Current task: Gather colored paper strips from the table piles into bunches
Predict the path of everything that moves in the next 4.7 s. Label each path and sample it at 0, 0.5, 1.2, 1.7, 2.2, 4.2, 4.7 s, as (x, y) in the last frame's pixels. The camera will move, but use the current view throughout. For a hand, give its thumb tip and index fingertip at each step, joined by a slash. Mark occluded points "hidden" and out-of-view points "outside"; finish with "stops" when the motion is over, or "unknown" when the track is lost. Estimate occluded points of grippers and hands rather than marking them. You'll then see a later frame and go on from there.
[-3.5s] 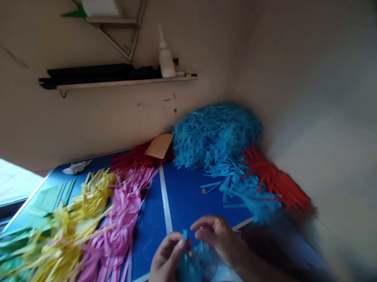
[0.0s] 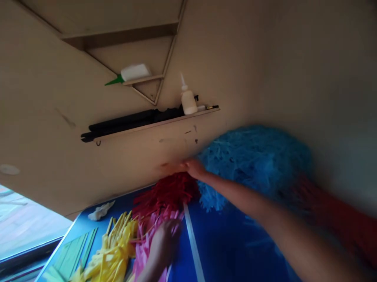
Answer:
folded tan sticker sheet: (172, 167) (222, 144) (236, 201) stops
red fringed tissue paper: hidden hidden hidden hidden hidden (179, 254) outside
right hand: (184, 162)/(181, 162) (231, 152)/(222, 142) (178, 196)/(182, 191) (187, 191)/(186, 190) (183, 191)/(181, 189) outside/(160, 263) (247, 247)/(223, 238)

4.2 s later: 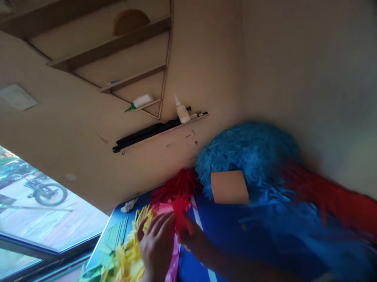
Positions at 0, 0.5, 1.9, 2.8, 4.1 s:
red fringed tissue paper: (181, 215) (206, 258) (233, 264) (232, 256) (230, 250)
left hand: (170, 223)/(176, 215) outside outside (219, 251)/(218, 260) (223, 261)/(226, 263)
right hand: (172, 235)/(169, 222) (230, 213)/(214, 210) (246, 276)/(242, 276) (238, 244)/(242, 247) (240, 249)/(242, 250)

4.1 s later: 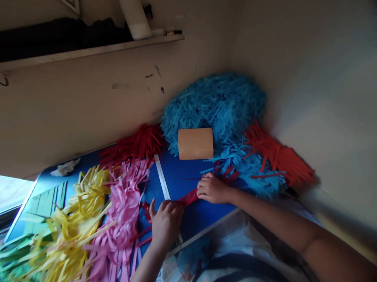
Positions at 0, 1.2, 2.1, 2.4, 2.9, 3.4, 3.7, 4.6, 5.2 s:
left hand: (181, 208)/(184, 209) (182, 204)/(184, 202) (177, 205)/(177, 209) (178, 203)/(176, 211) (177, 206)/(189, 202) (182, 202)/(186, 203) (177, 204)/(180, 207) (179, 207)/(181, 207) (175, 213)/(181, 211)
right hand: (197, 196)/(199, 196) (193, 196)/(196, 197) (199, 191)/(201, 191) (200, 190)/(203, 191) (194, 194)/(196, 195) (190, 195)/(190, 195) (196, 191)/(197, 190) (194, 196)/(194, 193) (195, 196)/(198, 196)

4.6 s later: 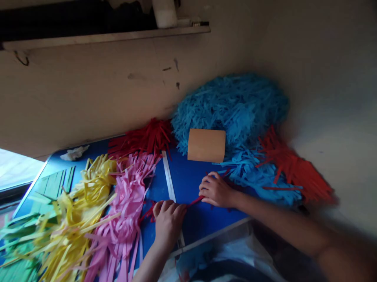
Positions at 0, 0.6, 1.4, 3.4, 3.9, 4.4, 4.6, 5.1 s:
folded tan sticker sheet: (206, 145) (206, 145) (206, 145) (202, 145) (164, 141) (172, 149) stops
red fringed tissue paper: (193, 202) (192, 205) (194, 201) hidden hidden (185, 238) (187, 255) (187, 272)
right hand: (200, 199)/(200, 195) (201, 198)/(204, 199) (200, 195)/(203, 194) (207, 141)/(207, 140) (174, 146)/(175, 145) (205, 158)/(204, 159) (188, 205)/(186, 206) (192, 226)/(191, 221)

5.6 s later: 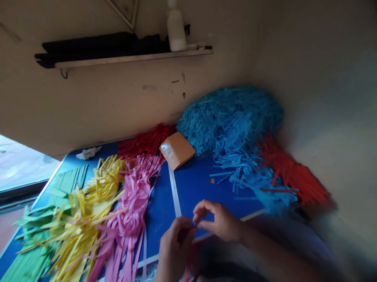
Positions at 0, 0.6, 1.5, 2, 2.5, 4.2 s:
red fringed tissue paper: (192, 255) (196, 252) (197, 248) (190, 268) (182, 278) (207, 247)
thin white ribbon: hidden hidden hidden (238, 250) hidden (228, 222)
left hand: (193, 228)/(192, 225) (200, 237)/(200, 234) (205, 233)/(207, 236) (186, 245)/(179, 255) (177, 256)/(176, 260) (204, 236)/(202, 228)
right hand: (197, 225)/(194, 218) (207, 228)/(204, 224) (211, 231)/(207, 233) (250, 251)/(246, 251) (242, 250)/(241, 253) (248, 207)/(240, 216)

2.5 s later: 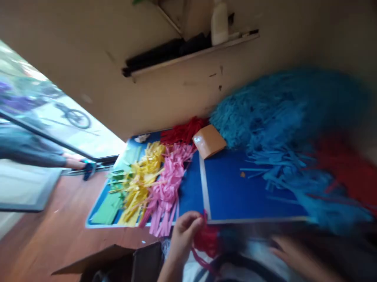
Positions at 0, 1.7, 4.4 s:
red fringed tissue paper: (206, 238) (230, 226) (204, 236)
left hand: (203, 218)/(202, 223) (228, 213)/(226, 208) (177, 176)/(182, 178)
right hand: (267, 245)/(266, 248) (277, 196)/(268, 204) unknown

